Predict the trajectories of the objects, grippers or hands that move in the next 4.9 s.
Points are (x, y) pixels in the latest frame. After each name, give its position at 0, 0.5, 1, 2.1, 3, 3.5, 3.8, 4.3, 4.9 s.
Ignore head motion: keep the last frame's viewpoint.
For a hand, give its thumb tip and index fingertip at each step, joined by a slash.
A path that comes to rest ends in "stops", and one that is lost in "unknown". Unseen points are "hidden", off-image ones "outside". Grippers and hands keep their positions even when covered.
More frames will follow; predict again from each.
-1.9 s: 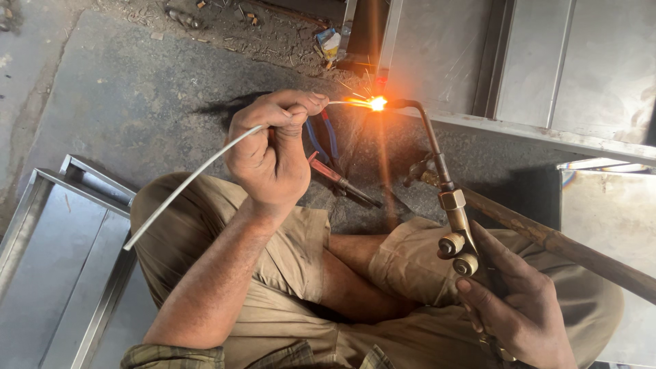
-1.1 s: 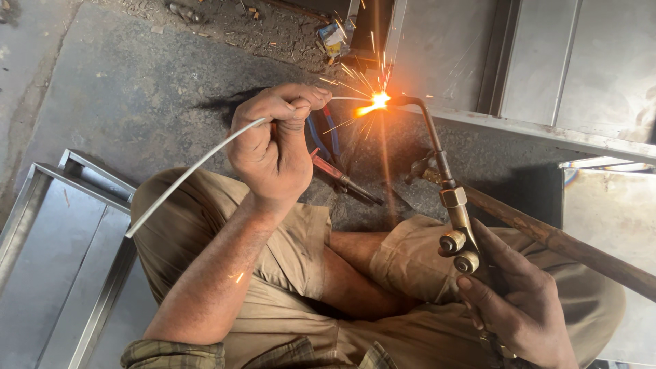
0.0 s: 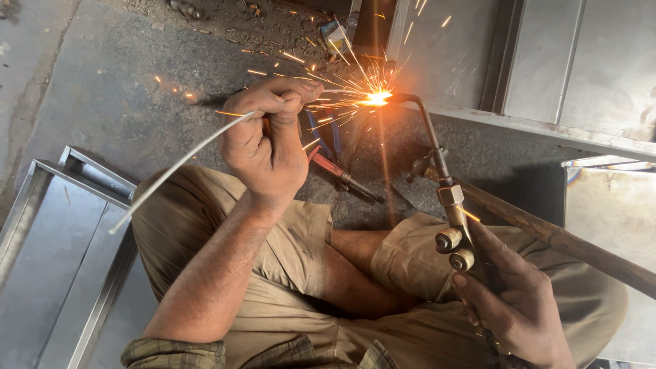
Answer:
brass gas welding torch: (451, 197) (464, 194) outside (477, 224) (464, 219) (466, 220) (465, 218) (458, 213) (457, 212)
thin bent filler rod: (218, 133) (342, 235) (561, 173) (184, 40) (255, 96) (245, 122) (250, 115) stops
steel shelf tray with center rib: (541, 56) (541, 56) (577, 47) (459, 38) stops
left hand: (291, 97)/(283, 101) (361, 174)/(358, 182) (533, 160)/(541, 137) (276, 40)/(276, 33) (317, 80)/(319, 70) (316, 94)/(318, 82) stops
right hand: (459, 282)/(470, 221) (471, 281)/(486, 221) outside (476, 309)/(483, 259) (466, 299)/(473, 251) (464, 299)/(473, 247) (461, 296)/(471, 242) (457, 288)/(466, 237) (453, 286)/(463, 236)

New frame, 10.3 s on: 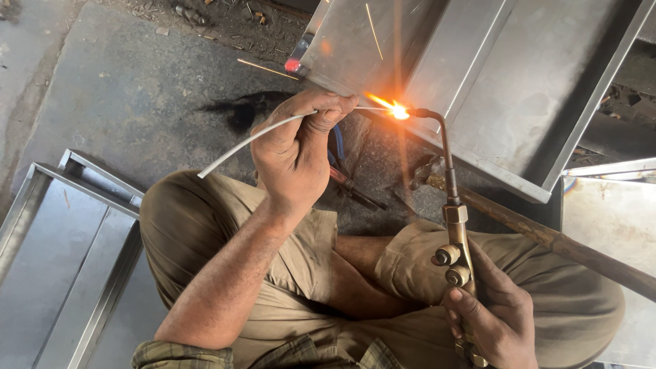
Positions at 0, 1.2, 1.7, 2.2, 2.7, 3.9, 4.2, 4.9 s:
brass gas welding torch: (455, 215) (452, 213) (452, 213) (465, 219) (487, 245) (479, 243) stops
thin bent filler rod: (285, 121) (294, 137) (293, 136) (284, 140) (341, 164) (345, 159) (344, 159) (339, 154)
left hand: (336, 110)/(336, 99) (344, 113)/(345, 102) (344, 112)/(346, 104) (341, 109)/(343, 105) (394, 139)/(397, 132) (398, 139)/(401, 136) (399, 138)/(402, 137) (395, 137)/(398, 131)
right hand: (454, 291)/(464, 241) (452, 290)/(462, 238) (452, 290)/(463, 240) (463, 297)/(474, 245) (481, 324)/(492, 272) (474, 320)/(488, 268) stops

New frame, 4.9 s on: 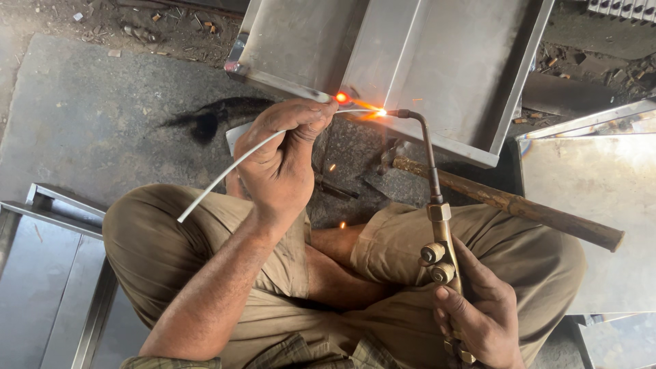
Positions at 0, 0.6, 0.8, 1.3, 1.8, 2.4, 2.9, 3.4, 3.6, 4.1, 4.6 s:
thin bent filler rod: (266, 141) (274, 143) (274, 144) (267, 144) (277, 144) (277, 143) (275, 142) (279, 139) (281, 127) (289, 114) (299, 109)
left hand: (321, 117)/(320, 111) (326, 120)/(325, 115) (326, 121)/(326, 116) (321, 118)/(320, 114) (328, 119)/(329, 114) (327, 119)/(329, 115) (326, 117)/(326, 113) (327, 116)/(329, 108) (327, 111)/(327, 99) (331, 108)/(330, 92) (334, 104)/(332, 89)

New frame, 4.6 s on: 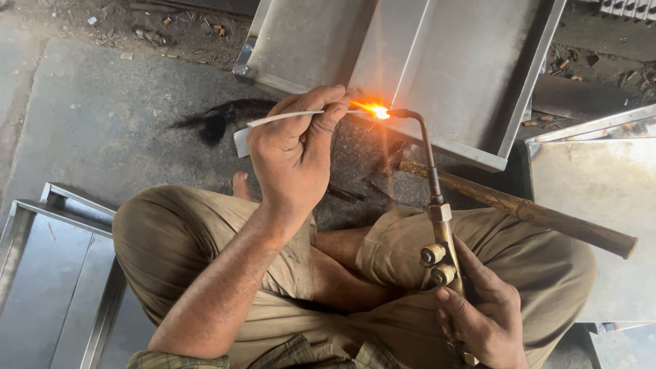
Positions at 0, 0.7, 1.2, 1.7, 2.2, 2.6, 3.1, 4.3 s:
brass gas welding torch: (439, 213) (438, 212) (439, 213) (437, 212) (590, 256) outside (559, 237) (441, 221)
thin bent filler rod: (305, 113) (328, 102) (324, 106) (321, 114) (379, 169) (483, 189) (325, 152) (264, 191)
steel shelf tray with center rib: (402, 49) (402, 49) (402, 49) (402, 49) (402, 49) (387, 21) (331, 40) (331, 40)
left hand: (340, 108)/(338, 93) (352, 97)/(344, 104) (350, 101)/(348, 92) (346, 110)/(346, 96) (455, 209)/(473, 196) (498, 173)/(471, 163) (326, 135)/(320, 108) (307, 164)/(286, 178)
right hand: (440, 292)/(451, 240) (440, 292)/(452, 240) (440, 292)/(453, 239) (439, 291)/(452, 239) (541, 336)/(560, 291) outside (523, 323)/(545, 277) (437, 298)/(458, 239)

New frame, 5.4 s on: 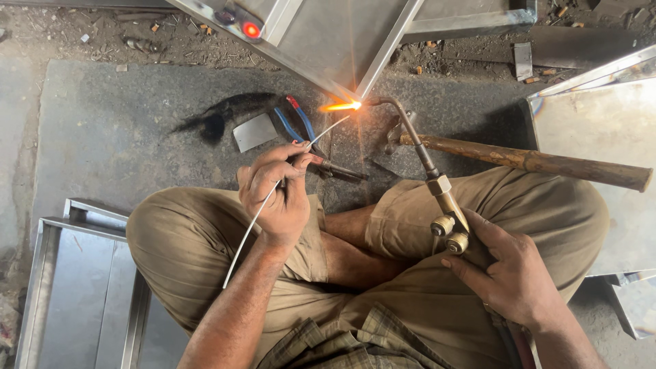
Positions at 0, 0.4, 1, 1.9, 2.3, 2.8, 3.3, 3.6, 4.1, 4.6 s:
thin bent filler rod: (274, 190) (274, 184) (274, 184) (259, 162) (226, 66) (233, 96) (239, 107) (244, 107) (247, 110) (249, 112)
left hand: (309, 158)/(296, 173) (308, 155)/(294, 173) (308, 153)/(293, 170) (314, 120)/(293, 112) (289, 60)/(277, 48) (278, 81)/(261, 89) (288, 89)/(269, 96) (290, 89)/(272, 95) (295, 91)/(277, 99) (296, 93)/(279, 101)
right hand: (447, 261)/(462, 209) (446, 262)/(460, 207) (444, 262)/(458, 206) (462, 258)/(465, 204) (463, 259)/(465, 206) (462, 259)/(466, 206) stops

